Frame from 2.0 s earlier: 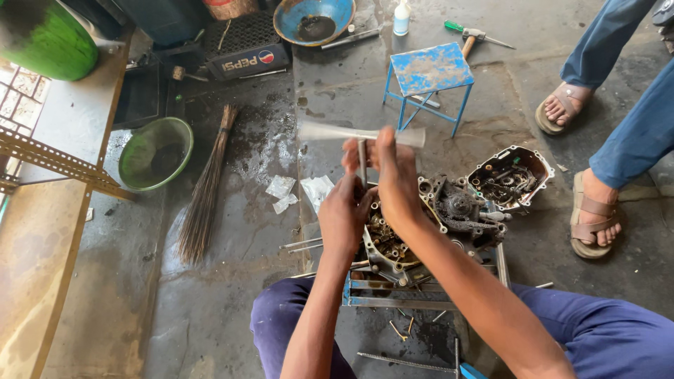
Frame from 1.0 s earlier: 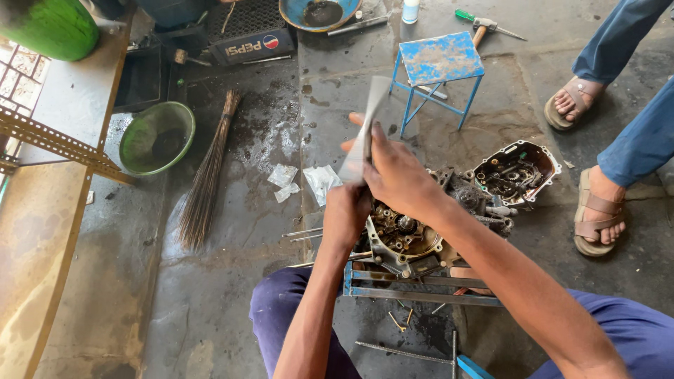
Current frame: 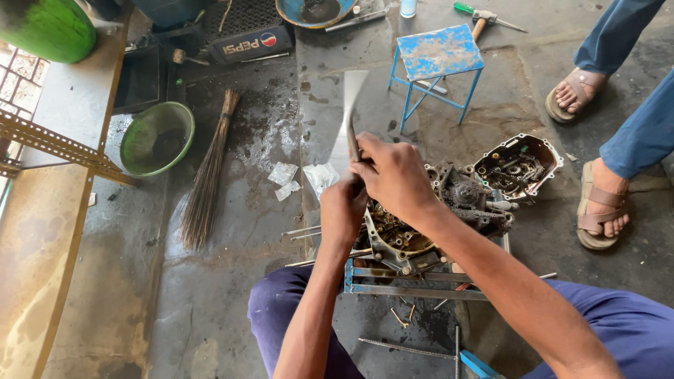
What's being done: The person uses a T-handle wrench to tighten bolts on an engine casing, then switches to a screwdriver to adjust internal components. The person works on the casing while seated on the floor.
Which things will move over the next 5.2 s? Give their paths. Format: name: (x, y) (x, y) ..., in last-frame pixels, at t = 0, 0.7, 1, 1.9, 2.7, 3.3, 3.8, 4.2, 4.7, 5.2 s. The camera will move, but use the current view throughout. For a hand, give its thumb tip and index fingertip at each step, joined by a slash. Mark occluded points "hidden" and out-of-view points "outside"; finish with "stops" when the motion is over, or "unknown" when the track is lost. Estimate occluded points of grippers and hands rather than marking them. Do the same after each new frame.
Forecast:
slim T-handle wrench: (355, 158) (356, 152) (359, 148) (361, 148) (423, 128) (501, 252) (483, 257) (493, 262) stops
left hand: (365, 187)/(358, 180) (361, 188)/(359, 183) (361, 189)/(356, 181) (360, 185)/(358, 170) (366, 192)/(364, 175) (362, 194)/(361, 196) (352, 194)/(347, 194) (343, 176)/(339, 170) (346, 232)/(347, 229) (390, 256)/(377, 259)
right hand: (350, 167)/(354, 149) (343, 169)/(359, 139) (346, 158)/(351, 131) (349, 167)/(350, 143) (408, 113)/(407, 100) (495, 240)/(493, 231) (490, 233)/(490, 225) (481, 175)/(475, 167) (380, 211)/(380, 208) (398, 183)/(397, 180)

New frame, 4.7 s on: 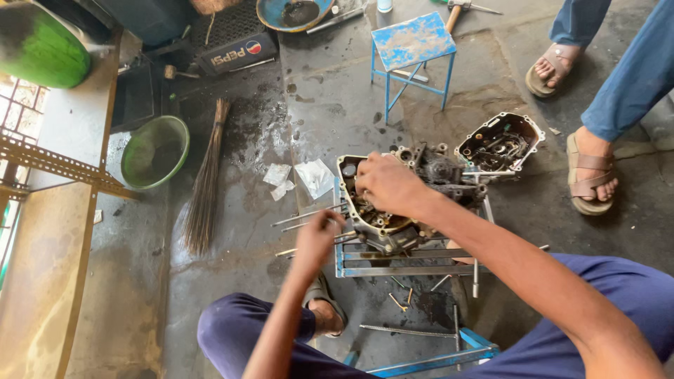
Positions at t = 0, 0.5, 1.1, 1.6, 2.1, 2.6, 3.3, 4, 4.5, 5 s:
bunch of long bolts: hidden hidden (365, 237) (320, 237) (358, 269) (407, 341) (405, 310) (424, 336) hidden hidden
left hand: (335, 220)/(336, 217) (381, 240)/(368, 245) (373, 228)/(364, 233) (315, 211)/(312, 207) (358, 245)/(369, 251) (404, 307)/(417, 323) (400, 278)/(415, 295) (421, 307)/(434, 326) (433, 340)/(435, 358) (430, 350)/(432, 361)
right hand: (365, 196)/(365, 194) (383, 170)/(382, 167) (378, 152)/(379, 149) (419, 193)/(420, 185) (441, 200)/(445, 196) (407, 327)/(399, 302) (408, 167)/(399, 163) (410, 291)/(402, 278) (472, 164)/(469, 153) (448, 176)/(450, 169)

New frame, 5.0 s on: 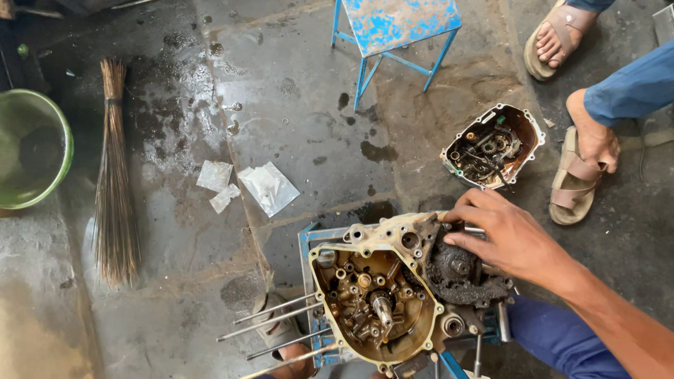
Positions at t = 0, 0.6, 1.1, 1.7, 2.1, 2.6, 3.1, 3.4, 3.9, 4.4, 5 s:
bunch of long bolts: hidden hidden (404, 366) (407, 352) (392, 355) (392, 354) (393, 352) (397, 354) (407, 359) (396, 365) (405, 369)
left hand: (409, 364)/(410, 372) (409, 359)/(410, 361) (412, 339)/(420, 350) (396, 319)/(421, 335) (387, 320)/(402, 337) (384, 317)/(404, 332) (388, 316)/(407, 331) (391, 319)/(411, 336) (393, 322)/(418, 339) (395, 332)/(405, 342) (398, 330)/(416, 350)
right hand: (450, 231)/(451, 217) (440, 208)/(438, 195) (444, 193)/(442, 187) (434, 345)/(433, 337) (471, 239)/(471, 223) (464, 218)/(463, 209) (461, 213)/(456, 202) (469, 212)/(466, 201) (448, 372)/(442, 364) (481, 261)/(489, 248) (430, 377)/(442, 355)

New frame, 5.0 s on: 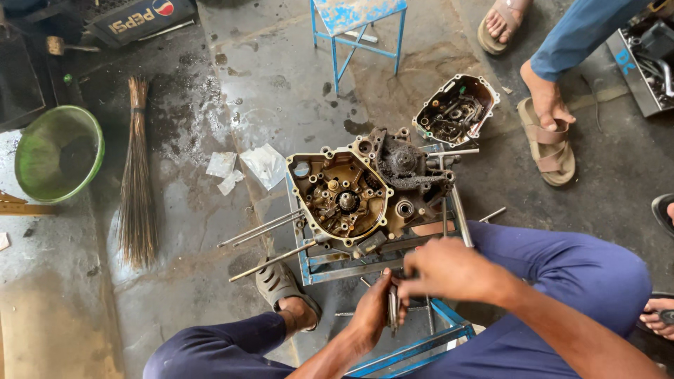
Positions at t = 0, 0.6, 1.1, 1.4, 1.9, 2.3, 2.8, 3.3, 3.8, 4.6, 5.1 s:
bunch of long bolts: (393, 307) (388, 303) (390, 306) (392, 305) (394, 305) (393, 309) (394, 309) (385, 305) (405, 311) (505, 120) (464, 104)
left hand: (385, 272)/(403, 290) (384, 270)/(401, 284) (384, 273)/(401, 286) (384, 269)/(406, 285) (386, 268)/(408, 283) (387, 271)/(407, 288) (384, 273)/(406, 285) (371, 267)/(395, 279) (430, 318)/(399, 291) (393, 321)/(385, 317) (380, 314)/(373, 313)
right hand: (404, 285)/(415, 271) (428, 256)/(431, 248) (398, 242)/(400, 230) (410, 245)/(412, 228) (409, 234)/(414, 226) (386, 266)/(386, 250) (373, 263)/(371, 251) (413, 261)/(408, 252) (405, 288)/(392, 297) (489, 107)/(491, 109) (456, 107)/(470, 99)

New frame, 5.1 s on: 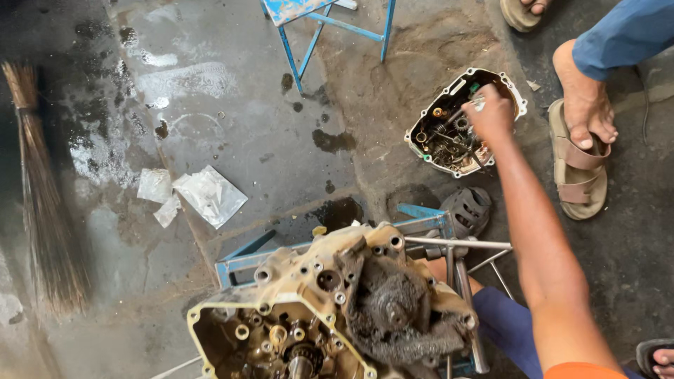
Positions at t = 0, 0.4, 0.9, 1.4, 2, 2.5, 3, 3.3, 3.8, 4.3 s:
slim T-handle wrench: (450, 316) (450, 316) (450, 316) (450, 316) (450, 316) (474, 314) (549, 321) (535, 337) outside outside
thick T-handle socket wrench: (469, 311) (469, 311) (469, 311) (469, 311) (469, 311) (479, 299) (532, 271) (516, 283) (520, 315) (520, 315)
bunch of long bolts: (471, 107) (477, 102) (457, 110) stops
left hand: (362, 364)/(354, 360) (359, 364)/(351, 361) (363, 370)/(355, 364) outside (90, 317)/(109, 299) (145, 282)/(154, 257) (140, 310)/(129, 283) (169, 294)/(150, 270) (176, 293)/(160, 276) (224, 335)/(244, 338)
right hand: (459, 103)/(477, 91) (467, 95)/(484, 88) (517, 88)/(538, 67) (634, 192)/(637, 177) (453, 255)/(470, 239) (453, 237)/(466, 227) (509, 256)/(524, 249) (505, 275)/(511, 259) (507, 241)/(514, 224) (446, 138)/(428, 151)

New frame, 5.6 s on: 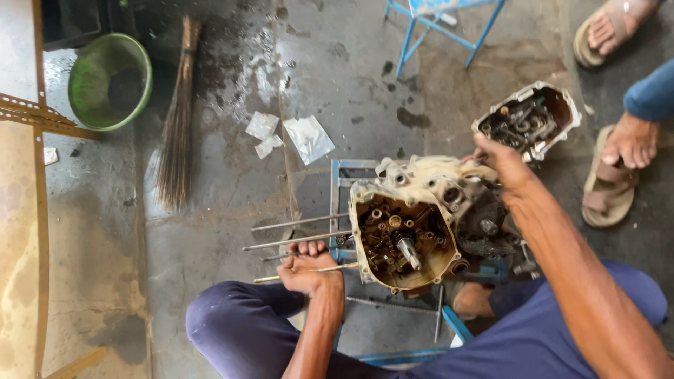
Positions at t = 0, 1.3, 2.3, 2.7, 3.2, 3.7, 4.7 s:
engine crankcase with long studs: (430, 226) (430, 198) (425, 222) (427, 231) (431, 233) (438, 219) (419, 222)
left hand: (288, 258)/(294, 248) (275, 194)/(277, 160) (279, 205)/(293, 185) (278, 207)/(297, 193) (272, 224)/(290, 217) (278, 193)/(299, 194) (292, 205)/(299, 206)
right hand: (477, 139)/(475, 158) (536, 145)/(515, 154) (513, 165)/(496, 168) (476, 114)/(449, 137) (480, 138)/(473, 157) (506, 153)/(493, 162) (511, 165)/(476, 167)

